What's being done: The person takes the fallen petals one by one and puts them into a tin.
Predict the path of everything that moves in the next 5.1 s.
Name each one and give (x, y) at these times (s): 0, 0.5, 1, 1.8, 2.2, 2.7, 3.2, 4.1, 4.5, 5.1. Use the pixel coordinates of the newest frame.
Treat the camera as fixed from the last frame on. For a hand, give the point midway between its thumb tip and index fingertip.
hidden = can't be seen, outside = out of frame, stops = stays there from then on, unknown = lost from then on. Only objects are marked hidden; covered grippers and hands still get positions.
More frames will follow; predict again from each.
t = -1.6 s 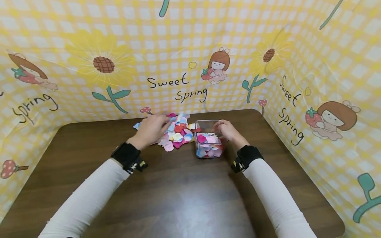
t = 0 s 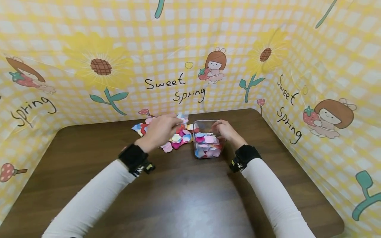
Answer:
light pink petal: (182, 122) (208, 139) (208, 139) hidden hidden hidden hidden hidden hidden hidden
pale pink and white petal: hidden hidden (163, 138) (204, 135) (208, 138) (208, 138) hidden hidden hidden hidden
blue and white petal: hidden hidden hidden hidden (157, 148) (159, 149) (205, 132) (208, 137) (208, 137) hidden
white and pale blue petal: hidden hidden hidden hidden hidden hidden hidden (165, 140) (189, 121) (209, 138)
left hand: (177, 125) (170, 131) (158, 145) (198, 133) (158, 138) (155, 145) (197, 129) (161, 143) (185, 123) (170, 137)

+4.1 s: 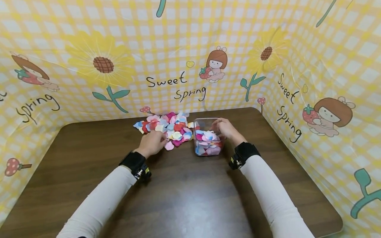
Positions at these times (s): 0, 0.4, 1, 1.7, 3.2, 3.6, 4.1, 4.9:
white and pale blue petal: (166, 138) (190, 119) (210, 136) (210, 136) (210, 136) (210, 136) hidden hidden
pink petal: (169, 146) (169, 146) (169, 146) (170, 133) (217, 130) stops
magenta petal: (177, 143) (177, 143) (177, 143) (177, 143) (167, 137) (203, 124) (216, 136) (216, 136)
left hand: (162, 141) (186, 121) (170, 135) (164, 139) (165, 141) (195, 129) (181, 135) (168, 135)

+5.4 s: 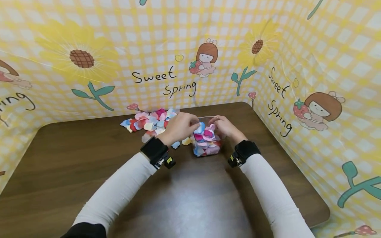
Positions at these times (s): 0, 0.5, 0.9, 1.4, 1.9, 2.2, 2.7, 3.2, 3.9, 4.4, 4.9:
light blue petal: (176, 145) (176, 144) (177, 134) (198, 134) (198, 134) (198, 134) hidden hidden hidden hidden hidden
yellow and white petal: (186, 141) (186, 141) (186, 141) (186, 141) (185, 140) (170, 147) (198, 124) (204, 134) stops
white and pale blue petal: hidden hidden hidden hidden hidden hidden hidden (162, 140) (187, 122) (209, 126) (209, 126)
left hand: (191, 124) (168, 142) (169, 133) (188, 125) (178, 140) (167, 140) (191, 119) (157, 138) (182, 122) (172, 121) (161, 136)

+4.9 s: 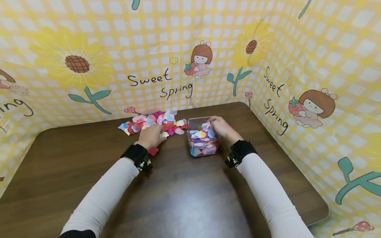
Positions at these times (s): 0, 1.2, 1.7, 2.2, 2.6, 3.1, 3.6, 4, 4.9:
cream and yellow petal: (164, 135) (183, 117) (200, 126) stops
yellow-edged white petal: hidden (156, 138) (156, 138) (154, 141) (152, 143) (154, 136) (187, 125) (196, 135) (196, 135)
left hand: (158, 137) (175, 122) (153, 127) (149, 138) (145, 141) (148, 135) (181, 124) (141, 133) (141, 129)

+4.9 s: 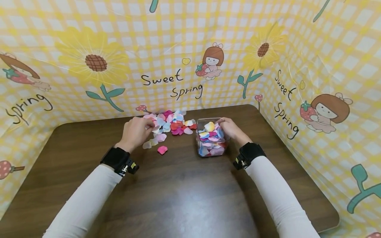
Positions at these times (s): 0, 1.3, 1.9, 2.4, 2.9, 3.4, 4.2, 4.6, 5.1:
pale pink petal: (147, 145) (145, 143) (206, 129) (205, 134) hidden hidden hidden hidden hidden
lilac petal: (154, 141) (154, 141) (154, 141) (154, 141) (154, 140) (177, 119) (215, 135) stops
left hand: (152, 127) (143, 144) (200, 127) (156, 124) (152, 141) (170, 125) (160, 125) (157, 133) (155, 135)

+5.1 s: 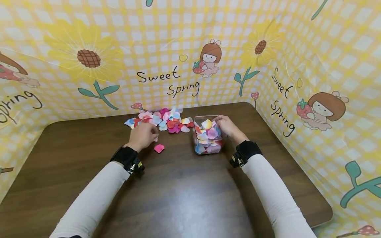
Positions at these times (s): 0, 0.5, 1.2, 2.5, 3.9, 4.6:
pale lavender-pink petal: (155, 138) (154, 139) (154, 139) (156, 139) (206, 135) (206, 135)
pale blue petal: hidden (141, 132) (155, 125) (204, 134) hidden hidden
cream white petal: hidden (146, 132) hidden hidden (147, 131) (165, 126)
left hand: (152, 134) (140, 136) (150, 132) (150, 140) (139, 134) (158, 124)

